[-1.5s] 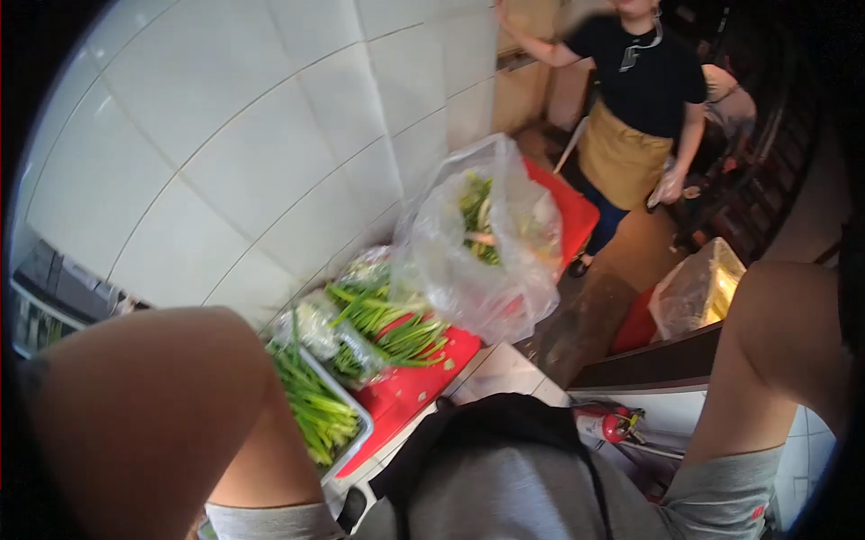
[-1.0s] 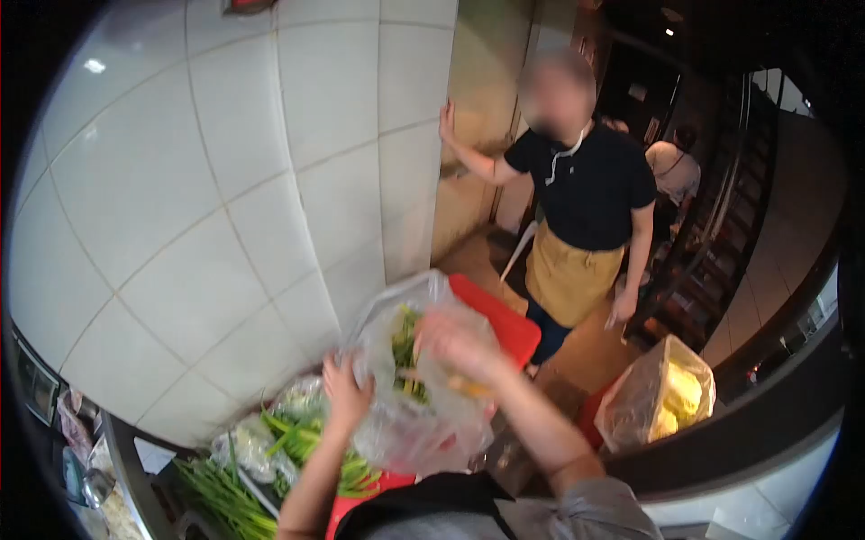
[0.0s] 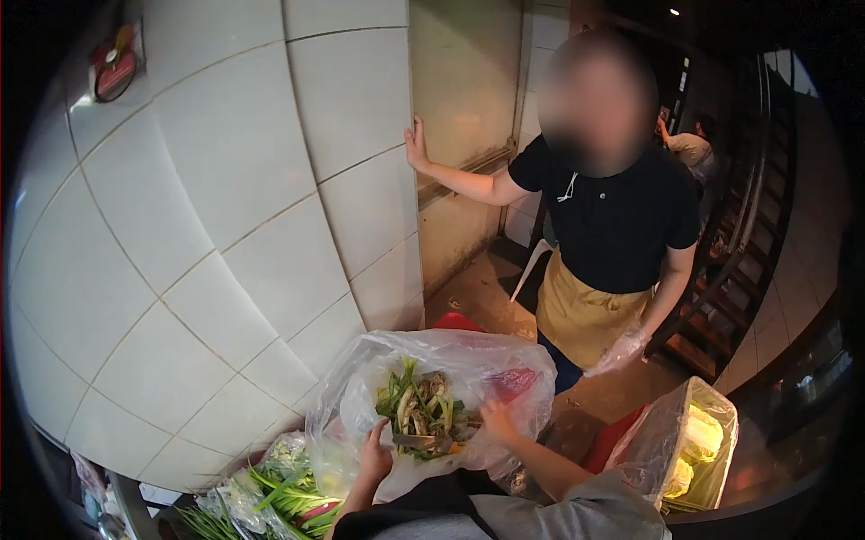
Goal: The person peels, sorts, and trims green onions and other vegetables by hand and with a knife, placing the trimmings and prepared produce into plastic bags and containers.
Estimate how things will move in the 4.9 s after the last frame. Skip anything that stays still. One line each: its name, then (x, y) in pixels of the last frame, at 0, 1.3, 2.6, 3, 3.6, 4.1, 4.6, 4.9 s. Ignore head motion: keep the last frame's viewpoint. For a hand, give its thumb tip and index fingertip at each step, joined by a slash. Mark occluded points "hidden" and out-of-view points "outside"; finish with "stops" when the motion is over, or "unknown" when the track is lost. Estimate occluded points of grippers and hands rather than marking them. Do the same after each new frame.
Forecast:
large clear plastic bag of trimmings: (427, 412) (418, 425) (446, 390) (442, 366) (426, 399) stops
knife with yellow-orange handle: (432, 444) (426, 442) (504, 338) (535, 297) (441, 367) (403, 446) (534, 360) (545, 362)
bunch of green onions: (300, 516) (300, 516) (300, 516) (300, 516) (300, 516) (312, 511) (276, 492) (272, 498)
left hand: (382, 450)/(384, 422) (365, 475)/(344, 451) (380, 462)/(349, 449) (411, 415)/(384, 412) (313, 524)/(305, 508) (325, 513)/(321, 502) (298, 503)/(288, 503) (283, 500)/(270, 510)
right hand: (484, 418)/(483, 404) (457, 442)/(459, 438) (519, 347)/(521, 341) (552, 315)/(550, 314) (470, 367)/(464, 379) (437, 455)/(440, 463) (548, 376)/(552, 375) (557, 371)/(565, 374)

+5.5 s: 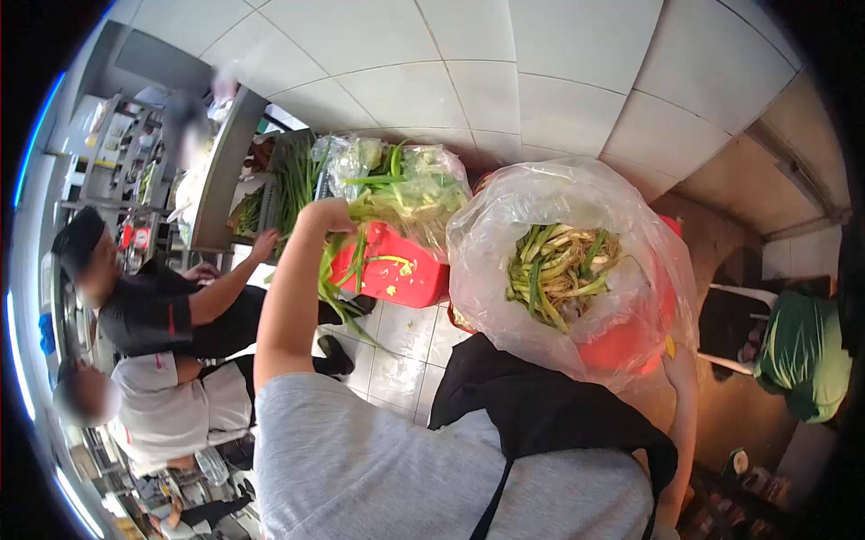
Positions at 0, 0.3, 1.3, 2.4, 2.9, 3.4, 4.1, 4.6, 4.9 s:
knife with yellow-orange handle: (666, 331) (674, 318) (659, 317) (677, 300) (691, 300) (675, 294) (644, 283) (439, 248) (477, 209)
bunch of green onions: (349, 216) (351, 216) (409, 273) (428, 349) (454, 332) (445, 302) (380, 314) (339, 292) (303, 282)
left hand: (353, 236)/(344, 226) (377, 213)/(368, 207) (419, 266)/(404, 258) (420, 332)/(400, 330) (449, 322)/(435, 321) (463, 305)/(445, 298) (393, 317)/(378, 312) (356, 284)/(350, 273) (318, 282)/(310, 268)
right hand: (666, 354)/(673, 348) (678, 346)/(685, 337) (666, 347)/(673, 336) (697, 323)/(698, 311) (693, 326)/(694, 310) (668, 326)/(674, 315) (691, 321)/(692, 316) (444, 251)/(454, 232) (478, 207)/(490, 194)

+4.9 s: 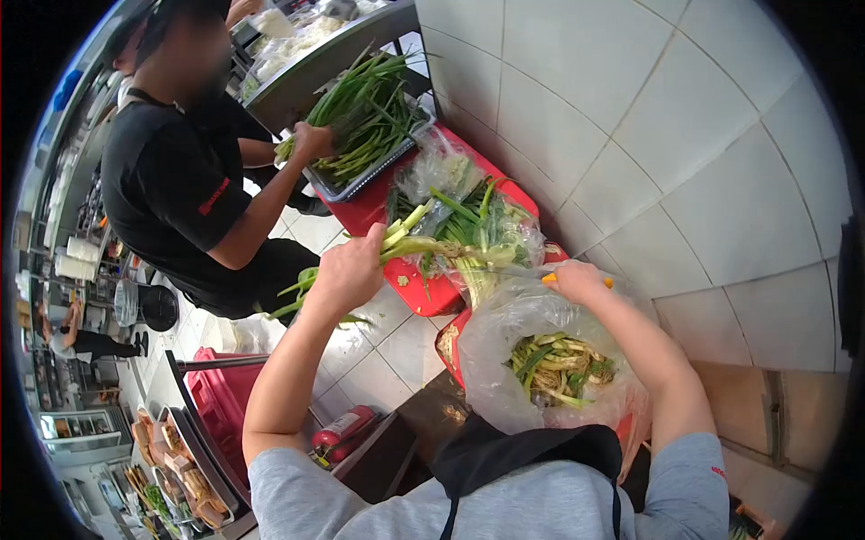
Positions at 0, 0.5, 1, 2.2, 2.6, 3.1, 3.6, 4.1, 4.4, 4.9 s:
knife with yellow-orange handle: (538, 278) (646, 395) (622, 455) (599, 410) (632, 399) stops
bunch of green onions: (372, 259) (536, 345) (526, 390) (520, 396) (579, 424) (665, 418) (672, 421) (673, 414) (684, 399) (681, 418)
left hand: (376, 258)/(377, 238) (527, 367)/(538, 326) (536, 402)/(530, 381) (537, 407)/(527, 402) (601, 408)/(604, 396) (690, 397)/(697, 379) (692, 420)/(686, 397) (685, 410)/(676, 402) (698, 403)/(688, 390) (695, 389)/(685, 372)
right hand: (547, 284)/(562, 279) (662, 414)/(650, 426) (630, 490)/(626, 491) (606, 427)/(610, 427) (610, 407)/(612, 385) (685, 415)/(681, 397) (703, 408)/(702, 396) (698, 419)/(704, 392) (688, 417)/(695, 395) (706, 421)/(711, 405)

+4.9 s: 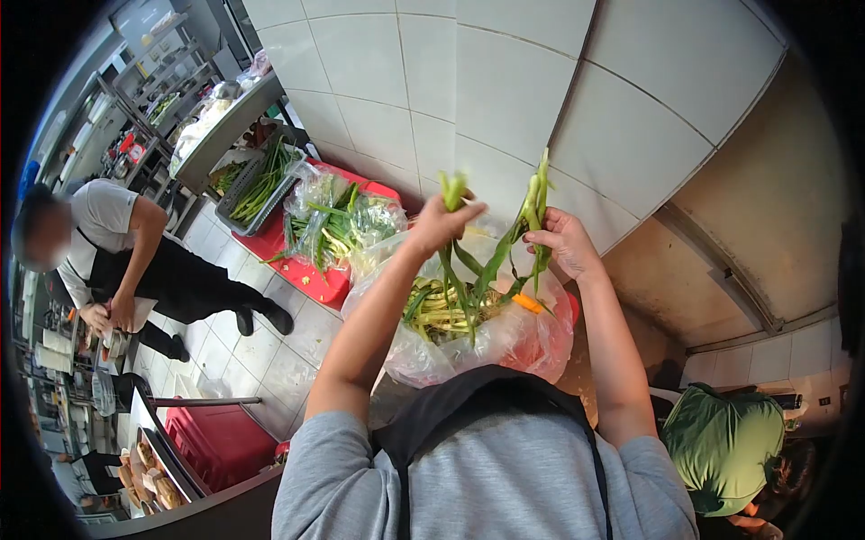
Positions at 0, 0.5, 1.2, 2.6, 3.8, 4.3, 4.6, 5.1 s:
bunch of green onions: (497, 243) (503, 236) (492, 246) (496, 221) (583, 188) (594, 183) (620, 177) (661, 188)
left hand: (481, 206)/(472, 204) (497, 233)/(494, 231) (477, 222)/(468, 203) (483, 183)/(500, 194) (546, 199)/(536, 197) (556, 204)/(550, 208) (540, 203)/(534, 208) (499, 170)/(506, 176)
right hand: (530, 234)/(526, 221) (518, 237)/(513, 221) (522, 248)/(521, 226) (523, 184)/(505, 205) (606, 120)/(616, 128) (650, 112)/(650, 121) (682, 116)/(682, 125) (690, 123)/(684, 126)

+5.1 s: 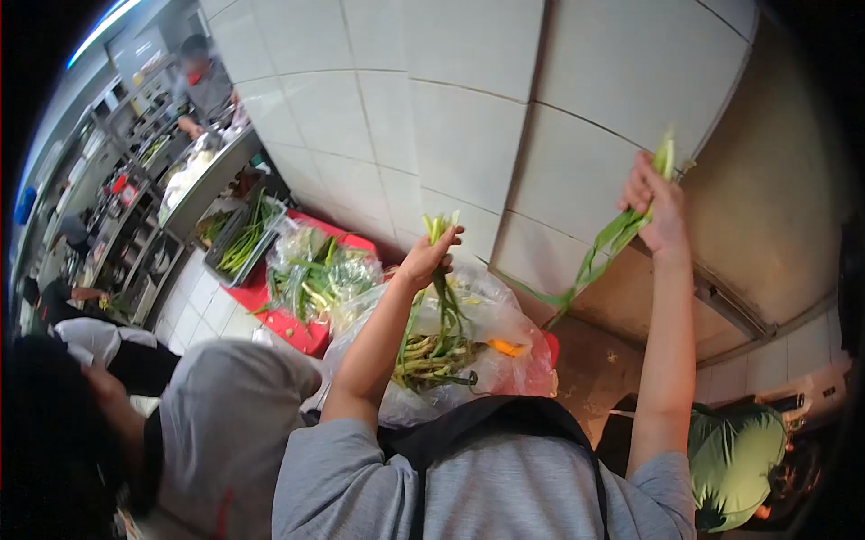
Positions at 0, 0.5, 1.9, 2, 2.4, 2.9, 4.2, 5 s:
bunch of green onions: (615, 232) (438, 263) (424, 295) (427, 295) (442, 274) (447, 266) (554, 278) (590, 236)
left hand: (452, 229)/(463, 233) (424, 206)/(453, 205) (386, 246)/(397, 235) (390, 248)/(398, 240) (407, 244)/(414, 229) (410, 248)/(413, 238) (409, 304)/(402, 285) (464, 310)/(454, 305)
right hand: (640, 159)/(635, 163) (418, 245)/(427, 241) (411, 267)/(418, 262) (415, 267)/(423, 261) (433, 246)/(439, 247) (448, 237)/(448, 238) (553, 233)/(552, 234) (602, 181)/(598, 186)

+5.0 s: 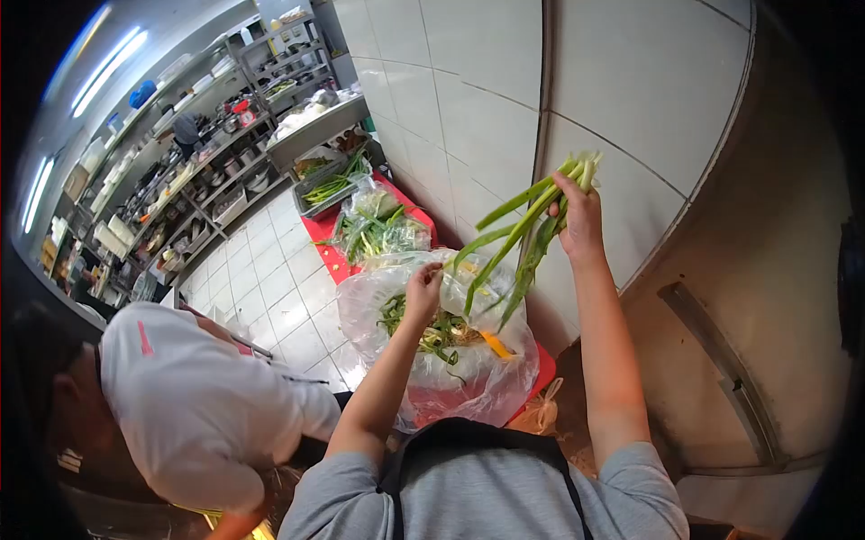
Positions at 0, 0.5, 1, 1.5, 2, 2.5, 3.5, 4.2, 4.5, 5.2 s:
bunch of green onions: (538, 223) (477, 216) (464, 205) (496, 191) (458, 220) (308, 266) (275, 278) hidden hidden hidden
left hand: (443, 273)/(441, 268) (477, 258)/(475, 252) (432, 247)/(442, 246) (423, 300)/(409, 286) (370, 384)/(368, 376) (294, 426)/(294, 420) (265, 261)/(267, 258) (230, 273)/(231, 274) (230, 269)/(232, 270) (226, 282)/(227, 285)
right hand: (558, 173)/(557, 179) (492, 171)/(492, 176) (505, 176)/(503, 184) (525, 137)/(521, 141) (449, 153)/(455, 156) (288, 260)/(299, 257) (276, 290)/(273, 276) (292, 172)/(294, 166) (305, 130)/(305, 125) (312, 207)/(314, 197)

